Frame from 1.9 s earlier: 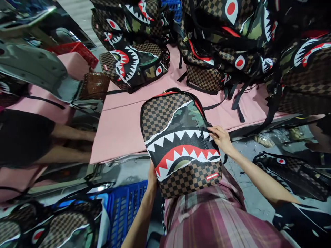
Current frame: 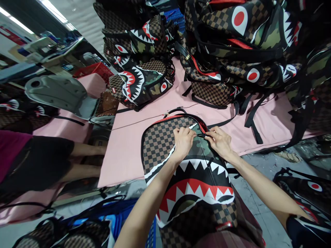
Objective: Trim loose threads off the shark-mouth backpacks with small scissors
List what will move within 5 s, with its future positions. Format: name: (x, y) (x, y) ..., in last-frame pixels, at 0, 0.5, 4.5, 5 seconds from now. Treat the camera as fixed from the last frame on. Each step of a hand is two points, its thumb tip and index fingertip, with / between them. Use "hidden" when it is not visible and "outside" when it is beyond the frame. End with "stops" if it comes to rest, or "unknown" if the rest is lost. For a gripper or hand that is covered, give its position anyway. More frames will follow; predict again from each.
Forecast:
checkered shark-mouth backpack: (187, 178) (185, 175) (164, 167) (157, 206)
left hand: (195, 134)/(196, 135) (193, 134)/(193, 135) (156, 147)/(156, 143) (124, 221)/(131, 208)

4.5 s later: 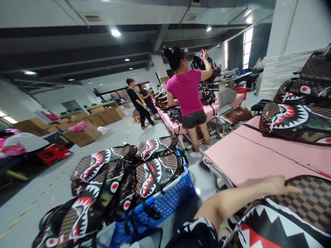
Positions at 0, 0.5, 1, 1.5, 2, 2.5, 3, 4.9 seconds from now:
checkered shark-mouth backpack: (287, 217) outside outside outside outside outside outside outside
left hand: (307, 196)/(296, 188) (270, 219)/(275, 216) (254, 235)/(254, 213) outside/(251, 213) (264, 223)/(261, 209) outside (276, 234)/(265, 226) unknown

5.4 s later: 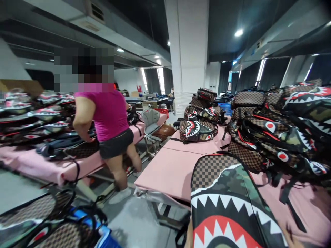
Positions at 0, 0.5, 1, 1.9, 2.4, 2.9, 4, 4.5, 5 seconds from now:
checkered shark-mouth backpack: (230, 207) (221, 195) (222, 189) (223, 189) (223, 192) (218, 181) (227, 192) (227, 193) (219, 189)
small black thread scissors: (258, 210) (227, 175) (226, 170) (223, 174) (223, 174) (225, 159) (224, 168) (223, 168) (223, 172)
right hand: (276, 224)/(276, 209) (227, 170)/(227, 163) (225, 169)/(224, 162) (222, 172)/(222, 164) (222, 171)/(222, 163) (222, 159)/(224, 154) (229, 166)/(223, 157) (232, 167)/(224, 159) (230, 169)/(223, 162)

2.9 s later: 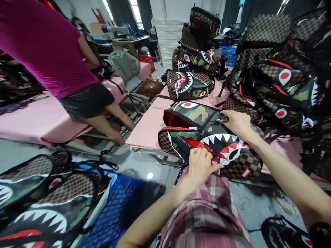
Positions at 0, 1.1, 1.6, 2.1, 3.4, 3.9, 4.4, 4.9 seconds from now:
checkered shark-mouth backpack: (209, 139) (217, 149) (218, 149) (210, 146) (222, 121) (225, 122) (226, 129) (240, 141)
small black thread scissors: (221, 118) (219, 129) (219, 129) (219, 134) (294, 109) (239, 98) (285, 94) outside
left hand: (217, 157)/(207, 155) (195, 131)/(188, 136) (180, 126)/(179, 130) (159, 124)/(157, 129) (194, 75)/(189, 86) (186, 126)/(185, 128) (178, 100)/(185, 110) (237, 153)/(229, 146)
right hand: (218, 119)/(221, 113) (224, 126)/(219, 117) (227, 127)/(220, 119) (225, 130)/(219, 122) (287, 102)/(278, 95) (237, 91)/(226, 83) (277, 93)/(257, 86) outside

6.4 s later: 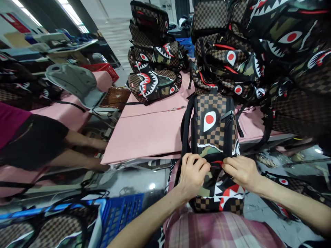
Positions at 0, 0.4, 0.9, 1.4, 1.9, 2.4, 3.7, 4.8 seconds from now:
checkered shark-mouth backpack: (213, 153) (211, 149) (215, 148) (213, 147) (214, 148) (214, 149) (179, 102) (188, 103)
small black thread scissors: (222, 161) (217, 162) (212, 163) (216, 148) (207, 162) (214, 152) hidden hidden
left hand: (205, 166)/(209, 166) (201, 171)/(206, 173) (207, 170)/(208, 173) (203, 167)/(207, 170) (204, 167)/(207, 169) (207, 166)/(207, 165) (184, 141)/(190, 138) (190, 148)/(189, 148)
right hand: (231, 165)/(225, 171) (221, 171)/(218, 175) (216, 159)/(217, 166) (212, 149)/(212, 153) (214, 160)/(210, 161) (213, 153)/(211, 154) (201, 139)/(201, 145) (208, 150)/(205, 144)

